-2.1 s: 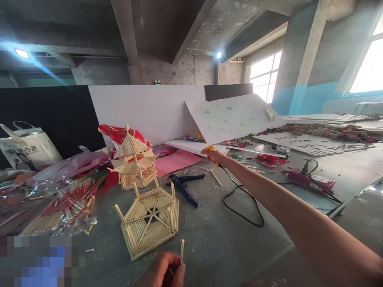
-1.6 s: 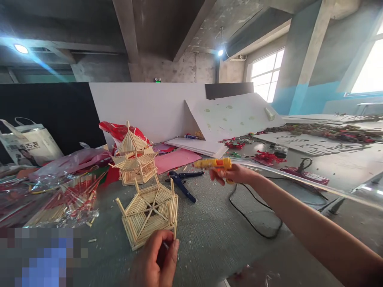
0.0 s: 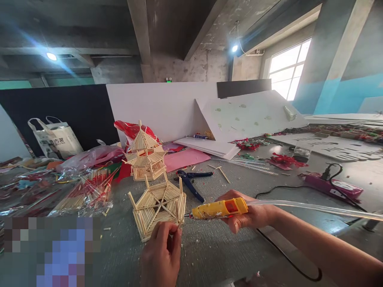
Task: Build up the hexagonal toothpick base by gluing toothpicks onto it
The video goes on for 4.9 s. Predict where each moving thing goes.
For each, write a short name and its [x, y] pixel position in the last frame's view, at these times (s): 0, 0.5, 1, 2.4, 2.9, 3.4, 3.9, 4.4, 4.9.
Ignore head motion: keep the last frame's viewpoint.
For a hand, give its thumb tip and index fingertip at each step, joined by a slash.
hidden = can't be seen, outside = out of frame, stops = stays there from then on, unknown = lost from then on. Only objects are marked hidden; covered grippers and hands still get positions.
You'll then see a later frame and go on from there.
yellow hot glue gun: [223, 210] [223, 211] [239, 204] [244, 229] [241, 221] [227, 159] [227, 171] stops
thin wooden stick: [180, 224] [178, 226] [170, 227] [170, 207] [169, 207] hidden hidden hidden [150, 230]
left hand: [177, 231]/[177, 235] [179, 232]/[177, 237] [172, 223]/[169, 228] [162, 206]/[165, 207] [161, 207]/[163, 208] unknown
right hand: [235, 232]/[235, 222] [234, 235]/[235, 225] [245, 229]/[237, 220] [259, 266]/[245, 238] [246, 254]/[239, 232] [233, 160]/[232, 158] [225, 163]/[221, 163] [168, 261]/[173, 263] [172, 236]/[167, 235]

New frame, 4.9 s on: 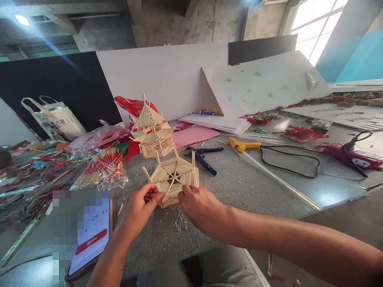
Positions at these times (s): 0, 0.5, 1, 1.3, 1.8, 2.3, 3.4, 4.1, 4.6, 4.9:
thin wooden stick: [170, 199] [168, 198] [170, 198] [170, 199] [171, 200] [168, 200] hidden [180, 195] stops
left hand: [162, 192]/[161, 190] [164, 191]/[162, 198] [163, 203]/[166, 199] [165, 201]/[172, 203] [155, 194]/[151, 188] [163, 192]/[162, 195] [167, 200]/[177, 186] [166, 201]/[176, 200] [167, 200]/[176, 196] [168, 198]/[176, 194]
right hand: [191, 204]/[185, 204] [182, 204]/[180, 204] [181, 203]/[180, 205] [180, 202]/[181, 204] [181, 203]/[181, 205] [181, 202]/[180, 204] [182, 202]/[180, 202] [203, 186]/[194, 184] [199, 189]/[194, 190] [198, 189]/[195, 190]

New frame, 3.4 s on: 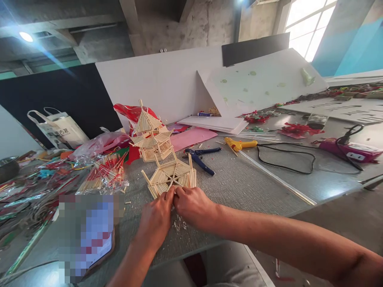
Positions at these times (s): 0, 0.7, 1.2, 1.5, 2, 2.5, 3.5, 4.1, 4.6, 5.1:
left hand: [165, 202]/[175, 188] [165, 203]/[175, 201] [165, 202]/[175, 198] [167, 200]/[174, 196] [167, 200]/[175, 195] unknown
right hand: [180, 204]/[178, 204] [199, 187]/[191, 186] [195, 190]/[191, 191] [195, 190]/[192, 191] [196, 190]/[194, 192] [204, 184]/[197, 184] [209, 208]/[213, 211] [211, 209]/[217, 212] [208, 210]/[215, 210] [207, 207]/[212, 209]

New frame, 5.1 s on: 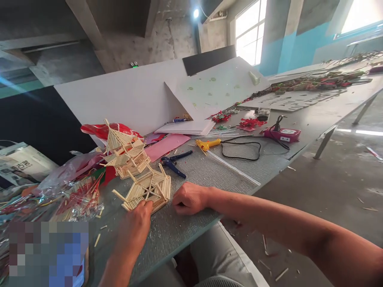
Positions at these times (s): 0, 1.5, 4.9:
thin wooden stick: [158, 205] [158, 205] [172, 219]
left hand: [148, 209]/[152, 212] [145, 209]/[152, 212] [142, 230]/[146, 224]
right hand: [178, 208]/[183, 210] [174, 201]/[162, 192] [187, 223]/[180, 228]

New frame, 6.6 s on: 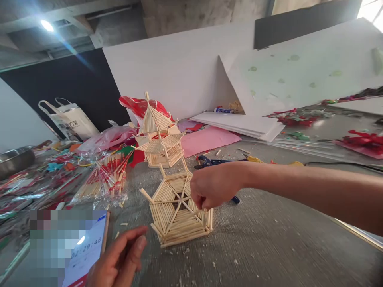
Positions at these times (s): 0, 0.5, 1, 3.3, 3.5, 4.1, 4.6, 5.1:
thin wooden stick: hidden hidden [169, 167] [172, 194] [180, 195] hidden hidden hidden
right hand: [208, 206]/[213, 213] [206, 204]/[214, 203] [187, 182]/[195, 186] [179, 186]/[180, 191] [183, 191]/[182, 196] [184, 190]/[189, 197] [185, 176]/[178, 181] [189, 185]/[184, 191]

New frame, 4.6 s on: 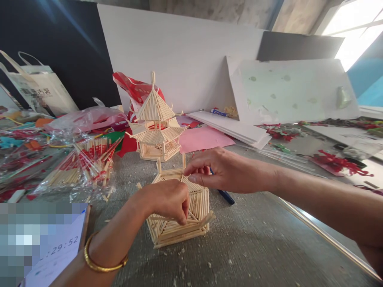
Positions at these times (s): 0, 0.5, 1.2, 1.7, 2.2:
right hand: [197, 176]/[186, 180] [199, 186]/[191, 191] [220, 283]/outside outside/[187, 278] [184, 266]/[172, 251]

